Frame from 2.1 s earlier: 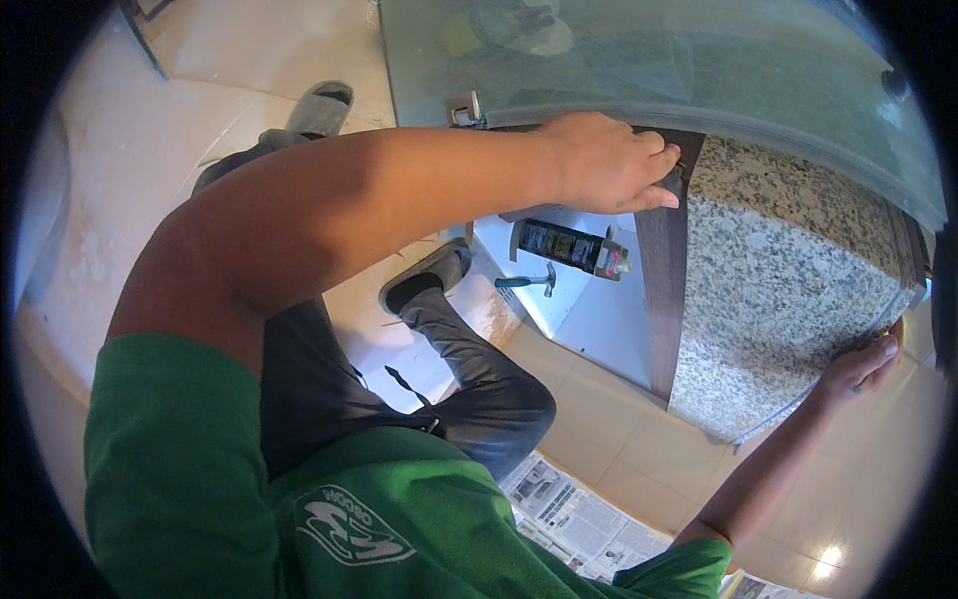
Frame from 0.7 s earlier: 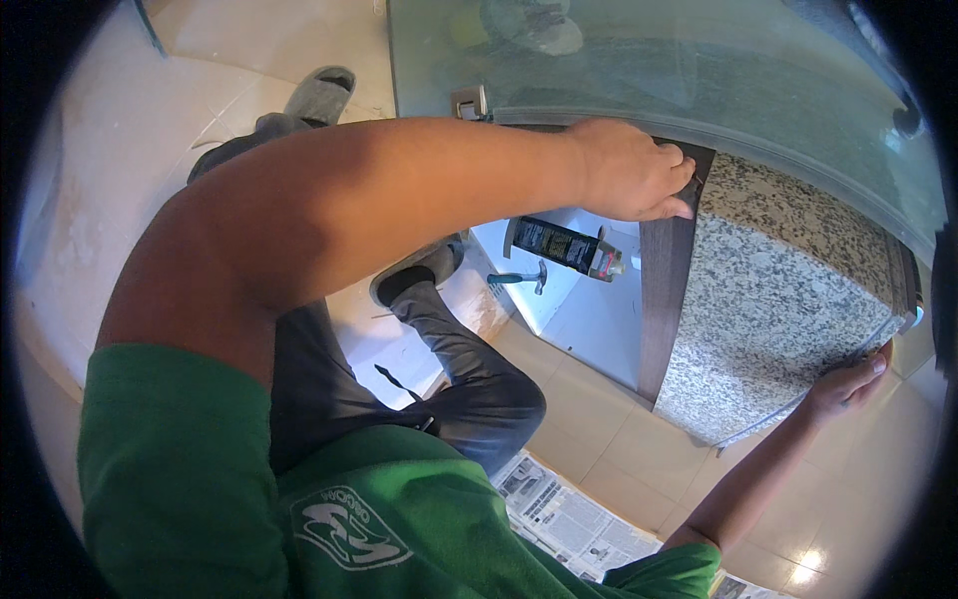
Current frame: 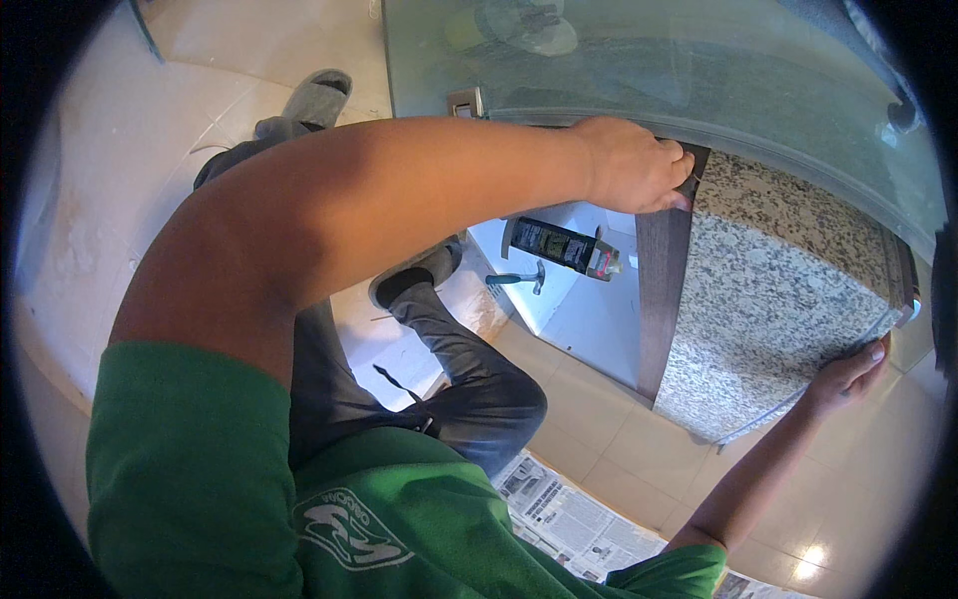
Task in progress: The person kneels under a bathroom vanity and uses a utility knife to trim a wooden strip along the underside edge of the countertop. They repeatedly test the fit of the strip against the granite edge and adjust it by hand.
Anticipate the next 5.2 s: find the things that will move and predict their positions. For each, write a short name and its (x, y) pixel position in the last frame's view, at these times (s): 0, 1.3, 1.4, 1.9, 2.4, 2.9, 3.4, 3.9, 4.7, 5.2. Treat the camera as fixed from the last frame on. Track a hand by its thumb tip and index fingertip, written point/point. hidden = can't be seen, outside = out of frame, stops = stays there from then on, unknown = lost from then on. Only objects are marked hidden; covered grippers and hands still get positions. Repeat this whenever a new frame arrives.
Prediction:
flat grey metal blade: hidden (709, 162) (688, 160) (686, 161) (665, 33) (674, 154) (663, 158) (672, 161) (669, 173) (667, 177)
left hand: (674, 203)/(684, 158) (703, 172)/(689, 167) (690, 171)/(677, 165) (693, 176)/(680, 165) (671, 54)/(662, 55) (670, 182)/(658, 168) (660, 196)/(657, 166) (674, 198)/(673, 169) (672, 187)/(676, 175) (668, 190)/(678, 183)

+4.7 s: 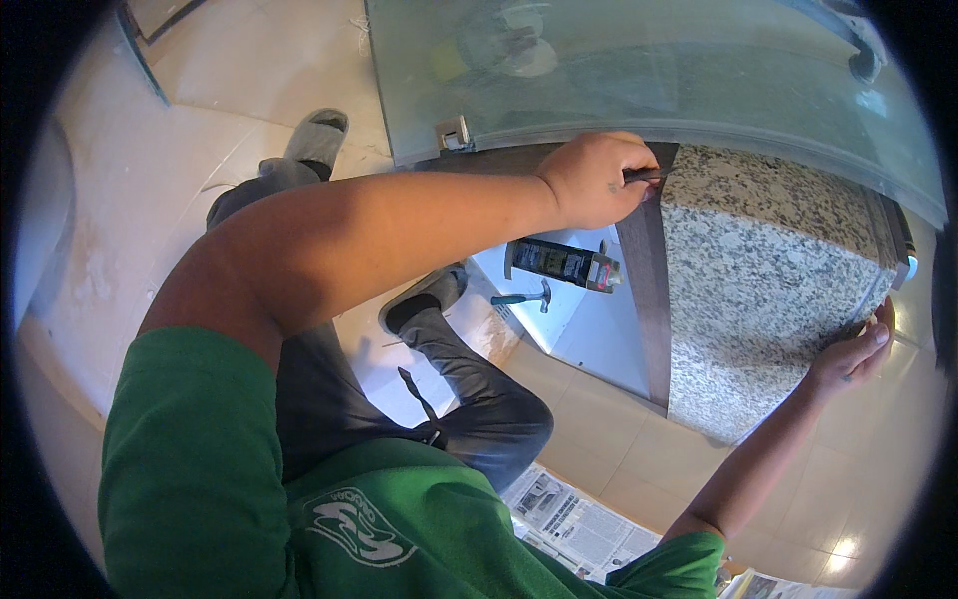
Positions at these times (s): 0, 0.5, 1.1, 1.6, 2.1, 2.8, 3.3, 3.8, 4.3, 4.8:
flat grey metal blade: (642, 175) (639, 179) (620, 148) (599, 180) (614, 194) (614, 195) (618, 194) (623, 189) (631, 183) (613, 188)
left hand: (646, 188)/(649, 177) (641, 191)/(653, 184) (619, 168)/(619, 153) (589, 202)/(590, 169) (606, 211)/(612, 170) (599, 215)/(614, 171) (605, 214)/(626, 167) (616, 212)/(624, 165) (626, 204)/(628, 158) (606, 210)/(618, 161)
right hand: (884, 332)/(887, 296) (886, 338)/(889, 303) (886, 340)/(888, 305) (889, 353)/(891, 317) (890, 353)/(893, 319) (890, 358)/(894, 324) (891, 356)/(896, 329) (892, 355)/(895, 326) stops

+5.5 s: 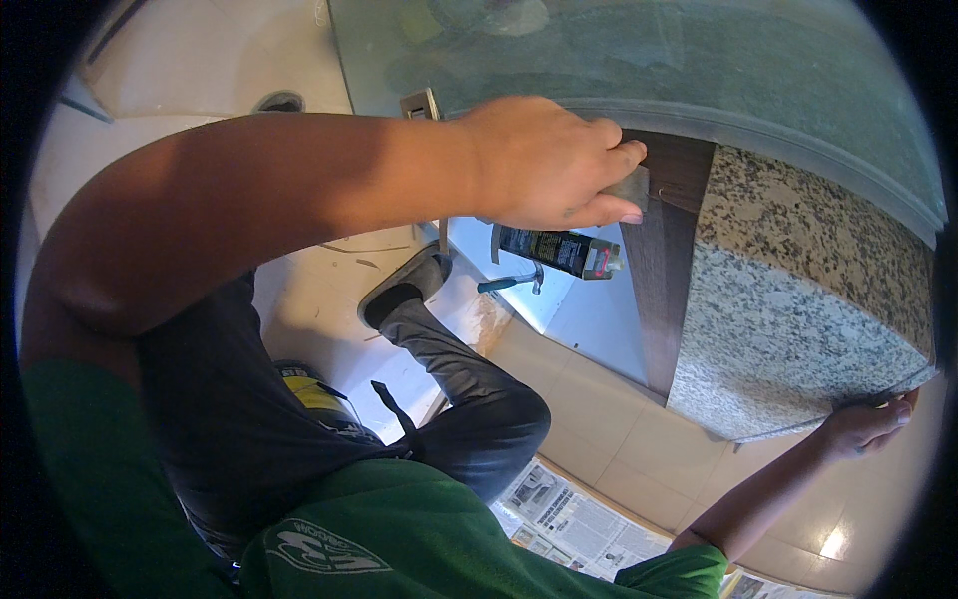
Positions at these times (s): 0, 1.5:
left hand: (622, 216)/(633, 151) (633, 227)/(652, 156)

